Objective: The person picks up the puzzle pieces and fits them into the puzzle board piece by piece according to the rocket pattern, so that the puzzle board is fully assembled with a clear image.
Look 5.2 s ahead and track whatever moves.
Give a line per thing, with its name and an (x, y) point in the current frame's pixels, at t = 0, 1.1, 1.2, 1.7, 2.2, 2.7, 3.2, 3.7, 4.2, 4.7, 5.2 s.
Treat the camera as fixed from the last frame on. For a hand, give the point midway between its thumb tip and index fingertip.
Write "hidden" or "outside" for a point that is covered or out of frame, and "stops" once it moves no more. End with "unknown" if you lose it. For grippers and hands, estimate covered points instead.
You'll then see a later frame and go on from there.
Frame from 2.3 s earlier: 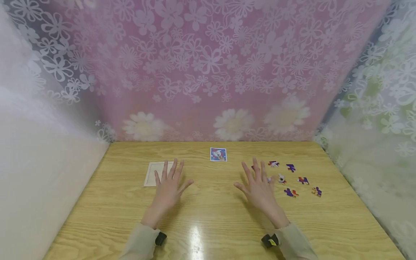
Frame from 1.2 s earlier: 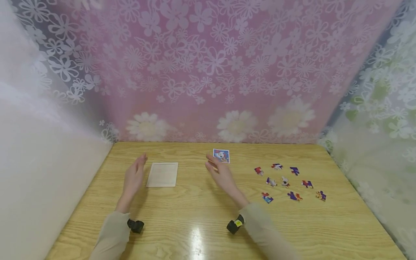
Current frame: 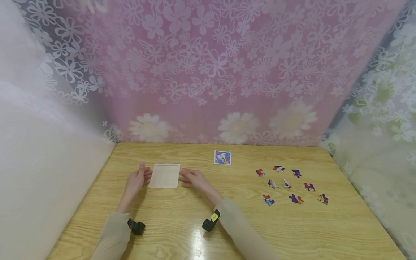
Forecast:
square wooden puzzle board: (165, 176) (170, 177) (171, 177) (175, 177) (179, 178) (183, 178) (186, 180) (191, 181) (195, 182) (199, 183) (203, 183)
left hand: (152, 165) (157, 167) (158, 167) (161, 168) (165, 167) (169, 168) (172, 169) (177, 170) (182, 171) (186, 172) (189, 173)
right hand: (187, 170) (192, 171) (193, 171) (197, 171) (201, 171) (205, 172) (209, 173) (213, 173) (218, 174) (223, 175) (226, 176)

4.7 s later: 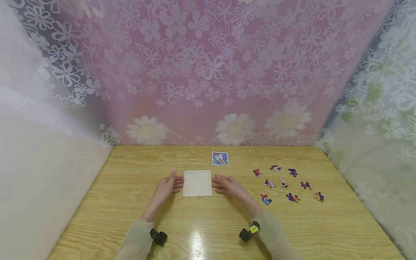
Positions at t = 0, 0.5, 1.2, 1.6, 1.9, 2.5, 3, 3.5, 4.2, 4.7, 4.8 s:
square wooden puzzle board: (198, 183) (201, 183) (207, 184) (211, 185) (215, 185) (220, 188) stops
left hand: (184, 174) (187, 174) (194, 175) (198, 175) (201, 176) (206, 179) (208, 180) (207, 179) (210, 186) (214, 197) (214, 198)
right hand: (221, 176) (223, 176) (230, 177) (234, 178) (238, 179) (244, 182) unknown

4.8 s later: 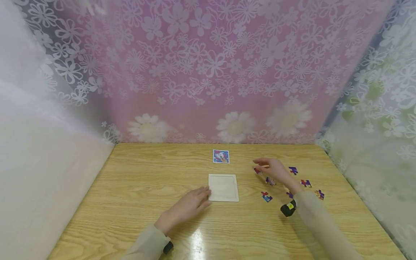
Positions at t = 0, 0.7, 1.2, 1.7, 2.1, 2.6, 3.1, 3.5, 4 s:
red corner puzzle piece: (258, 171) (258, 169) (259, 170) (255, 169) (251, 168) (238, 170) (222, 175) (216, 178) (215, 180)
right hand: (259, 164) (259, 169) (261, 169) (259, 166) (255, 164) (242, 166) (226, 171) (220, 175) (218, 179)

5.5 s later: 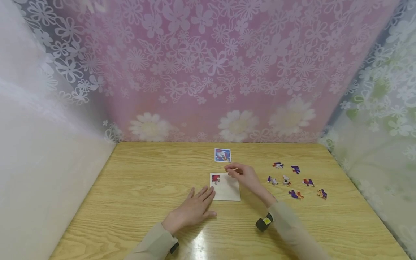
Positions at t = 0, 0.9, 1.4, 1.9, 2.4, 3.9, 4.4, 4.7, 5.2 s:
red, white and purple puzzle piece: (278, 165) (278, 165) (278, 165) (278, 165) (276, 164) (244, 164) (229, 173) (224, 177) (223, 178)
right hand: (231, 169) (274, 156) (281, 162) (282, 165) (282, 161) (250, 161) (234, 169) (230, 173) (228, 177)

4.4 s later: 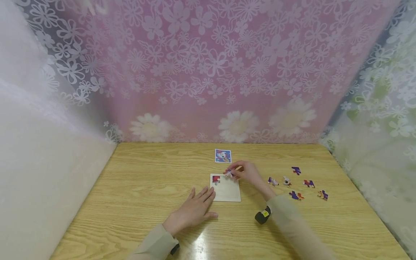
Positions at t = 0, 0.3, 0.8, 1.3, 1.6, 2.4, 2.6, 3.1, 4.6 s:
right hand: (234, 170) (230, 174) (228, 177) (228, 178) (227, 176) (241, 167) (249, 164) (276, 158) (297, 170)

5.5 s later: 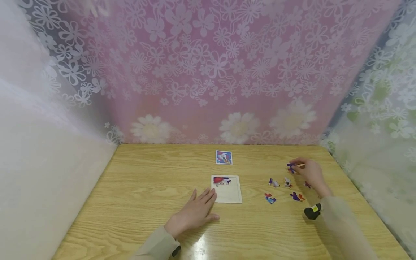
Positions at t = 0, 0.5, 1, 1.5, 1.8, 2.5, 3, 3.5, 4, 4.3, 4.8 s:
purple corner puzzle piece: (291, 168) (278, 168) (260, 168) (244, 174) (238, 177) (232, 179) stops
right hand: (294, 165) (282, 164) (265, 165) (249, 172) (242, 175) (236, 178) (236, 178) (237, 174) (244, 175) (259, 173) (276, 180)

